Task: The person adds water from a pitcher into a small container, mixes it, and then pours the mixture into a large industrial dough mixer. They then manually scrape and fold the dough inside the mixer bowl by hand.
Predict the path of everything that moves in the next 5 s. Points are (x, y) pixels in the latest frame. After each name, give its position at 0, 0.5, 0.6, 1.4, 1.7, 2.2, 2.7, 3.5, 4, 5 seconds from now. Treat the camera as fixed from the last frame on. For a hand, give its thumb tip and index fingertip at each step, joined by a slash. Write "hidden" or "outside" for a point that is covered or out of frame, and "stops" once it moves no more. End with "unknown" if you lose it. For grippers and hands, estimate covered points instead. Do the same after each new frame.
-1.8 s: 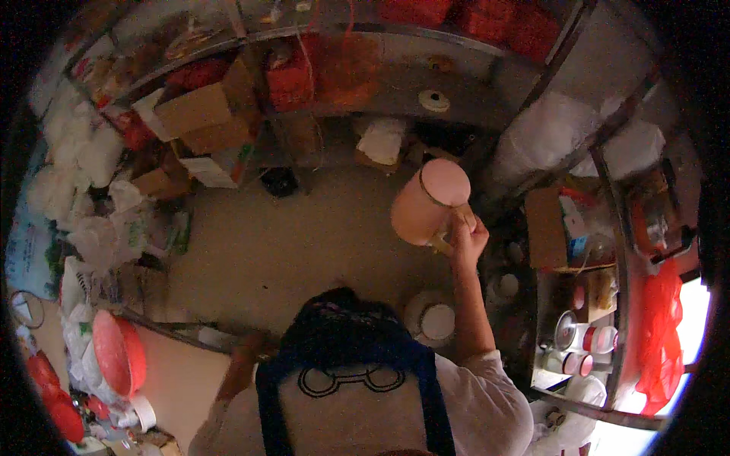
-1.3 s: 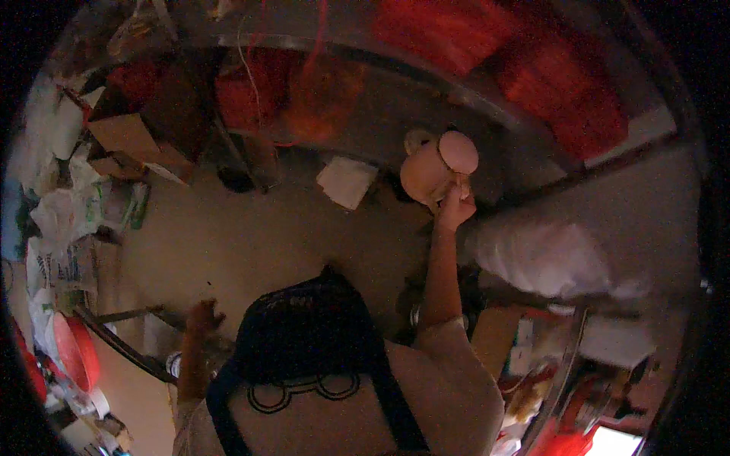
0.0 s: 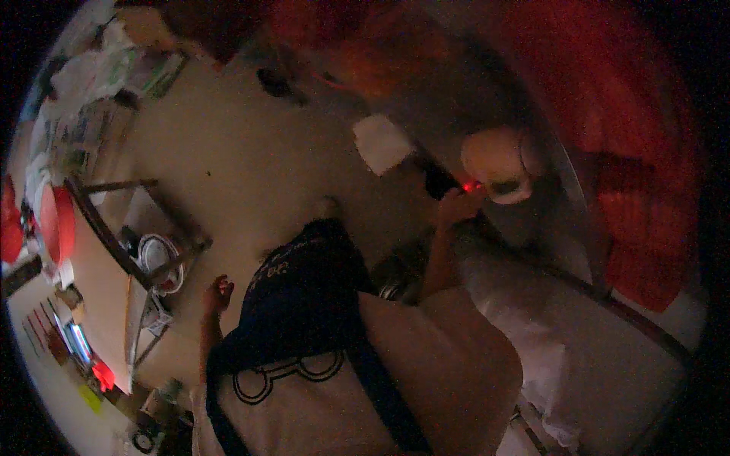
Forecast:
left hand: (234, 283)/(228, 277) (248, 353)/(244, 350) (241, 361)/(238, 358) (205, 400)/(210, 401) (196, 413)/(198, 413) (166, 420)/(168, 419) (170, 414)/(173, 414) (100, 369)/(101, 370) (74, 320)/(75, 321) (68, 323)/(70, 322)
right hand: (463, 186)/(482, 188) (234, 230)/(235, 223) (215, 261)/(220, 252) (177, 345)/(179, 335) (177, 367)/(178, 359) (159, 398)/(155, 391) (125, 392)/(121, 387) (78, 329)/(76, 325) (78, 328)/(77, 328) (71, 304)/(72, 302)

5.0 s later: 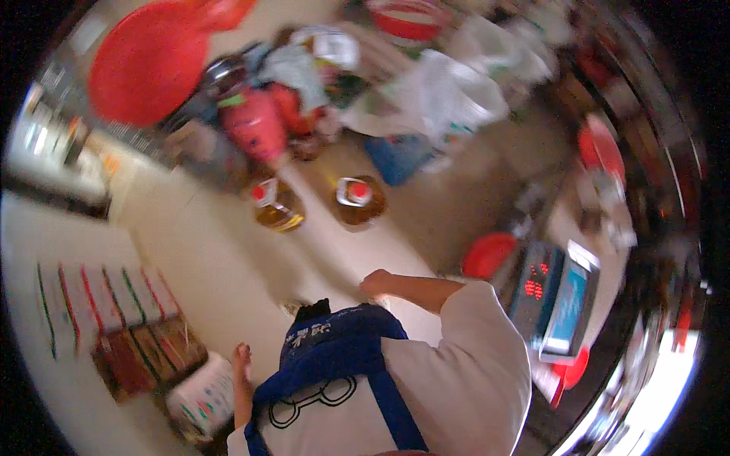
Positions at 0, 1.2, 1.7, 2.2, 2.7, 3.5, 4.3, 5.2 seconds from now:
left hand: (246, 342)/(246, 339) (155, 303)/(160, 307) (116, 228)/(118, 233) (103, 188)/(104, 191) (104, 163)/(105, 166) (123, 97)/(123, 100) (198, 12)/(200, 13) outside
right hand: (373, 293)/(373, 291) (147, 181)/(151, 178) (138, 183)/(145, 178) (124, 154)/(131, 153) (130, 125)/(134, 124) (152, 64)/(156, 65) (183, 56)/(183, 59) (252, 3)/(252, 6)

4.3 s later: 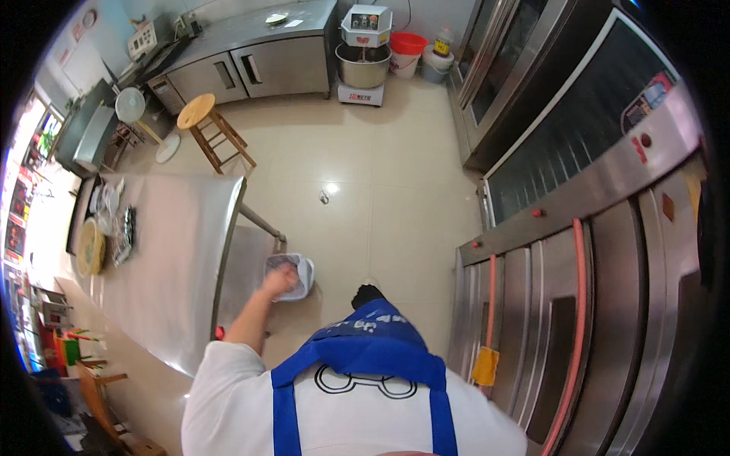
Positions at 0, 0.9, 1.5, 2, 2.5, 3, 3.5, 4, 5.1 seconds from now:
white plastic dough scraper: (293, 23) (293, 23) (293, 23) (293, 25) (321, 26) (366, 61) (370, 76) (389, 69) (380, 77)
left hand: (296, 276)/(292, 273) (313, 100)/(310, 102) (304, 139)/(305, 147) (314, 73)/(311, 79) (369, 83)/(365, 90) (390, 92)/(384, 97) stops
right hand: (442, 382)/(444, 383) (427, 192)/(431, 198) (376, 50)/(379, 52) (294, 31)/(305, 26) (328, 29)/(327, 30) (373, 65)/(374, 66) (377, 80)/(379, 81) (386, 81)/(388, 82) (387, 78)/(389, 80)

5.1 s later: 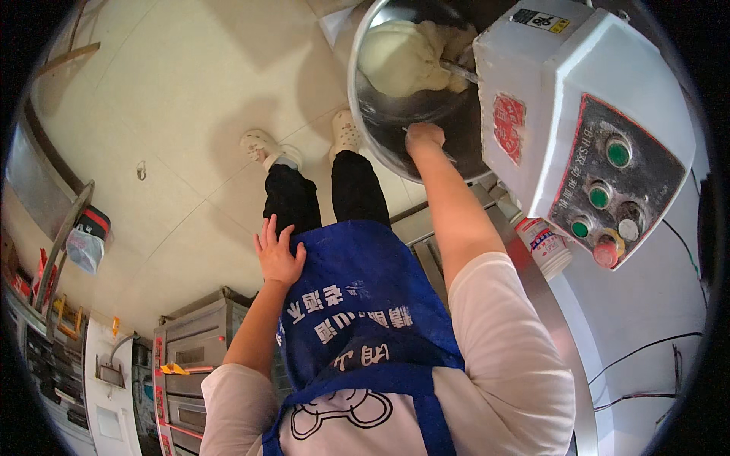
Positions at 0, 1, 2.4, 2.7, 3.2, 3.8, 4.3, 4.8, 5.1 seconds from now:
white plastic dough scraper: (408, 132) (398, 116) (452, 134) (391, 127) (406, 117) (412, 90) (409, 119) (398, 116) (401, 125)
right hand: (417, 140)/(418, 139) (404, 119)/(406, 118) (424, 126)/(429, 125) (384, 117)/(385, 112) (413, 116)/(417, 117) (410, 96)/(415, 96) (410, 122)/(413, 120) (388, 112)/(391, 112) (402, 121)/(407, 123)

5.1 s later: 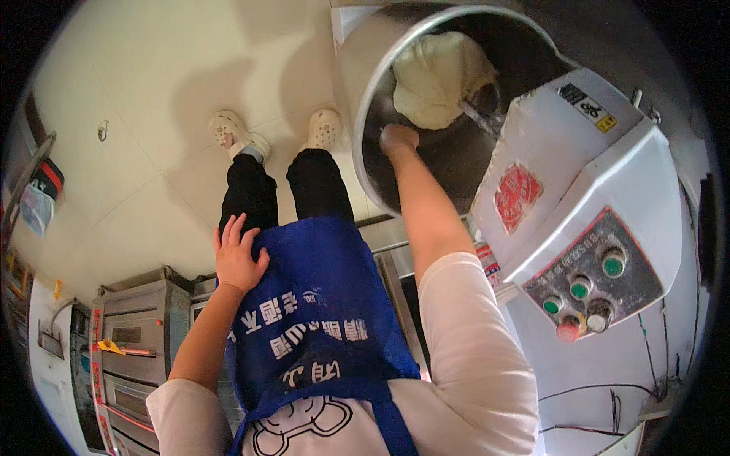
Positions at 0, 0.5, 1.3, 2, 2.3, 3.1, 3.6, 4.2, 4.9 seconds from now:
white plastic dough scraper: (384, 137) (399, 147) (425, 95) (324, 433) hidden hidden hidden hidden hidden
right hand: (387, 133)/(391, 136) (407, 156)/(408, 156) (424, 110)/(427, 101) (377, 349)/(341, 359) (242, 424)/(165, 444) unknown

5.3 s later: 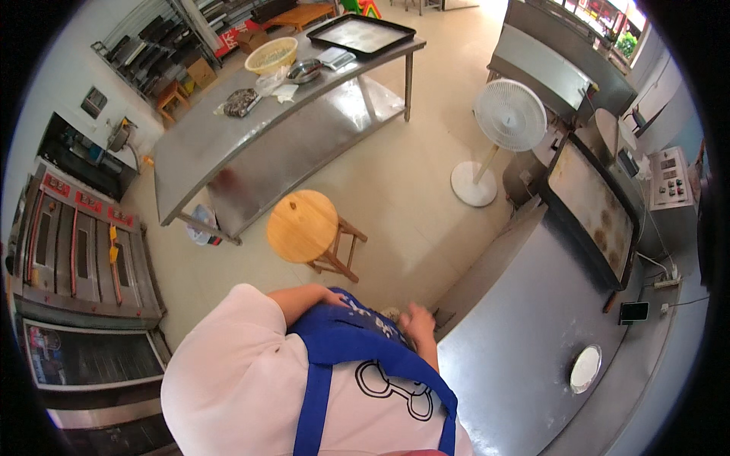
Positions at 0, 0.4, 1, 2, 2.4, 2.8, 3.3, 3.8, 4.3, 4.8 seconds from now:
left hand: (348, 313)/(345, 301) (345, 301)/(341, 311) (343, 265)/(332, 272) (358, 160)/(352, 168) (319, 126)/(315, 138) (301, 113)/(306, 119) (279, 81)/(294, 75) (269, 94)/(284, 88) (274, 44)/(268, 54) (280, 86)/(275, 101)
right hand: (404, 317)/(411, 307) (380, 327)/(396, 330) (387, 269)/(406, 267) (427, 153)/(437, 154) (317, 77)/(317, 66) unknown

